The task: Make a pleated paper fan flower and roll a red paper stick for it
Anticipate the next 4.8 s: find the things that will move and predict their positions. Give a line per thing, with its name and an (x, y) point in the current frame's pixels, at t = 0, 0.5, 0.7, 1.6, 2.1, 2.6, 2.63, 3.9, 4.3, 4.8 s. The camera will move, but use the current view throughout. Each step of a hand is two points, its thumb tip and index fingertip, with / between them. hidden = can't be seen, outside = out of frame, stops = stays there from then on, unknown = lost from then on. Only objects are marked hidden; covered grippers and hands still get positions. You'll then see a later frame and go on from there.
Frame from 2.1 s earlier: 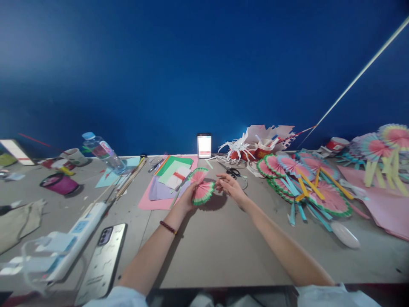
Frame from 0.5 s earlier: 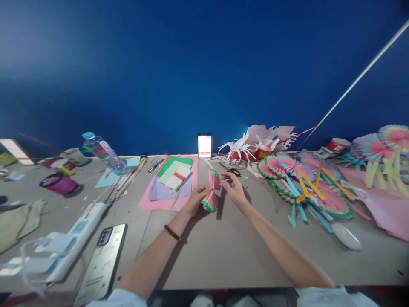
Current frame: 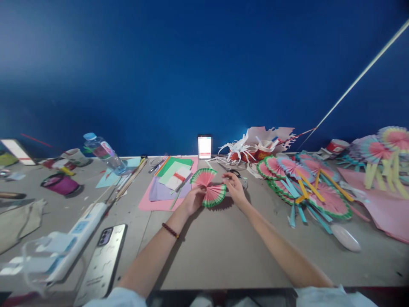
left hand: (208, 191)/(211, 187) (209, 186)/(207, 186) (209, 186)/(205, 185) (211, 187)/(209, 187) (210, 186)/(207, 185) (206, 184)/(198, 174) (206, 184)/(197, 174) (206, 185)/(205, 183) (209, 190)/(208, 184) (207, 190)/(208, 190)
right hand: (223, 180)/(224, 176) (227, 179)/(225, 178) (231, 178)/(228, 176) (226, 179)/(226, 175) (217, 192)/(214, 185) (205, 208)/(202, 195) (204, 210)/(202, 195) (212, 197)/(209, 190) (212, 196)/(209, 190) (212, 193)/(211, 189)

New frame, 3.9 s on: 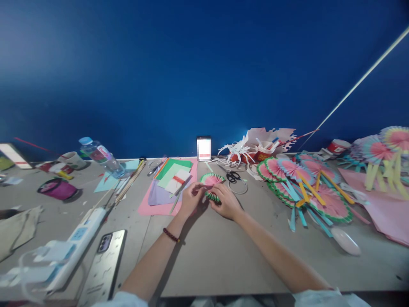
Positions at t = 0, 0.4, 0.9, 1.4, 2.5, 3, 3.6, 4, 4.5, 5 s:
pink and green pleated paper fan: (213, 188) (214, 186) (214, 188) (214, 189) (215, 189) (214, 189) (218, 186) (220, 191) stops
left hand: (205, 188)/(205, 186) (208, 193)/(207, 186) (206, 193)/(208, 192) (206, 192)/(207, 194) (209, 195)/(209, 196) (203, 191)/(207, 188) (205, 193)/(211, 189) (205, 192)/(209, 193) stops
right hand: (212, 200)/(208, 193) (212, 199)/(209, 193) (212, 195)/(211, 192) (219, 188)/(216, 186) (217, 191)/(214, 190) (217, 191)/(213, 189) (219, 185)/(220, 191) (218, 190)/(218, 191) stops

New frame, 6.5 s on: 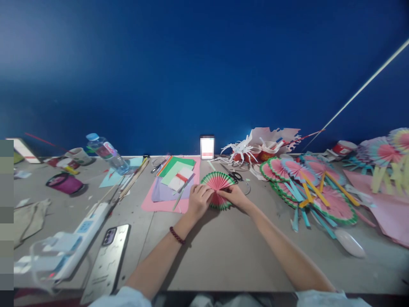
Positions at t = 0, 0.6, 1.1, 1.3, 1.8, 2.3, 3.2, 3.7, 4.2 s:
pink and green pleated paper fan: (217, 190) (219, 190) (224, 186) (225, 186) (224, 187) (224, 187) (224, 186) (220, 185) (222, 188)
left hand: (213, 192)/(215, 192) (213, 191)/(214, 190) (212, 191)/(212, 181) (212, 192)/(211, 181) (209, 188)/(210, 187) (207, 188)/(211, 188) (208, 187)/(210, 188) (205, 187)/(207, 187) (208, 189)/(211, 190)
right hand: (216, 192)/(215, 192) (218, 190)/(218, 190) (222, 186)/(221, 187) (223, 185)/(222, 186) (222, 186)/(221, 187) (222, 186)/(221, 188) (223, 184)/(222, 186) (228, 179)/(230, 184) (221, 186)/(219, 188)

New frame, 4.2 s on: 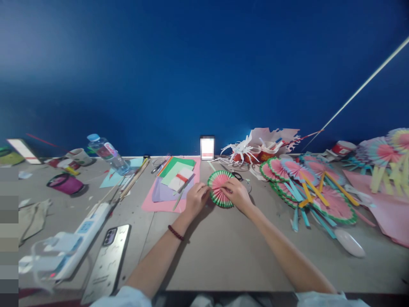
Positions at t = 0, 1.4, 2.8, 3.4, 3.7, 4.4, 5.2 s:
thin roll of white tape: (245, 185) (245, 185) hidden (250, 182) (234, 175) (210, 182) (204, 183)
left hand: (208, 190)/(211, 191) (209, 193)/(210, 195) (210, 194)/(212, 193) (205, 191)/(210, 189) (205, 188)/(208, 182) (214, 194)/(214, 189) (209, 193)/(213, 187)
right hand: (221, 187)/(219, 188) (222, 189)/(221, 191) (244, 192)/(242, 192) (256, 178)/(254, 181) (244, 177)/(242, 179) (212, 186)/(215, 185) (214, 180)/(214, 179)

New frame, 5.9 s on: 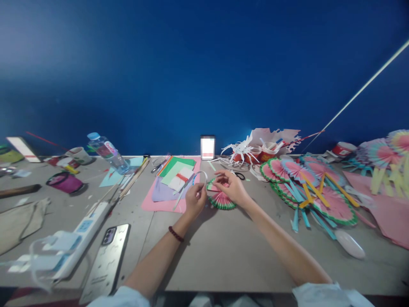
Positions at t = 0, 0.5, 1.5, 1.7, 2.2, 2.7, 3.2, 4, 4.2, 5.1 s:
pink and green pleated paper fan: (222, 195) (222, 195) (222, 195) (222, 195) (222, 195) (222, 195) (224, 191) (224, 185) (220, 181) (218, 176)
thin roll of white tape: (199, 182) (200, 184) (200, 180) (193, 177) (203, 180) (203, 174) (202, 174) (202, 174) (202, 174) hidden
short strip of white tape: hidden hidden (213, 190) (229, 173) (232, 168) (232, 169) (228, 169) (228, 170) (233, 171) (218, 180)
left hand: (204, 187)/(207, 189) (205, 187)/(205, 193) (201, 184)/(203, 184) (200, 183)/(202, 180) (206, 183)/(209, 184) (206, 179)/(207, 181) (216, 192)/(217, 184) (215, 183)/(218, 184) (217, 182)/(216, 181) (216, 175)/(212, 174)
right hand: (214, 183)/(213, 175) (215, 186)/(211, 191) (223, 189)/(218, 192) (233, 174)/(231, 173) (237, 172)/(233, 168) (235, 175)/(236, 173) (227, 175)/(228, 173) (228, 175)/(228, 175) (232, 174)/(230, 172) (218, 183)/(219, 187)

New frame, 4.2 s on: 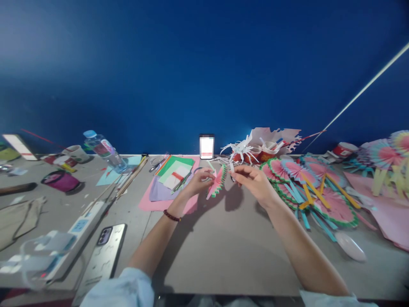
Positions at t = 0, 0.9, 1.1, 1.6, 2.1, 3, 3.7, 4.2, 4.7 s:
pink and green pleated paper fan: (217, 182) (215, 176) stops
short strip of white tape: (232, 171) (217, 180) (217, 180) (218, 182) hidden hidden hidden hidden hidden
left hand: (216, 181)/(215, 181) (214, 174)/(210, 173) (216, 175)/(210, 174) (216, 175)/(212, 177) (215, 176)/(213, 177) (218, 176)/(216, 178) (220, 176)/(218, 178) (218, 173)/(216, 175) (216, 172)/(215, 174)
right hand: (230, 174)/(229, 172) (216, 183)/(217, 187) (216, 182)/(217, 186) (216, 179)/(219, 182) (216, 179)/(224, 185) (217, 178)/(224, 186) (217, 179)/(224, 186) (220, 179)/(223, 178) (220, 181)/(222, 180)

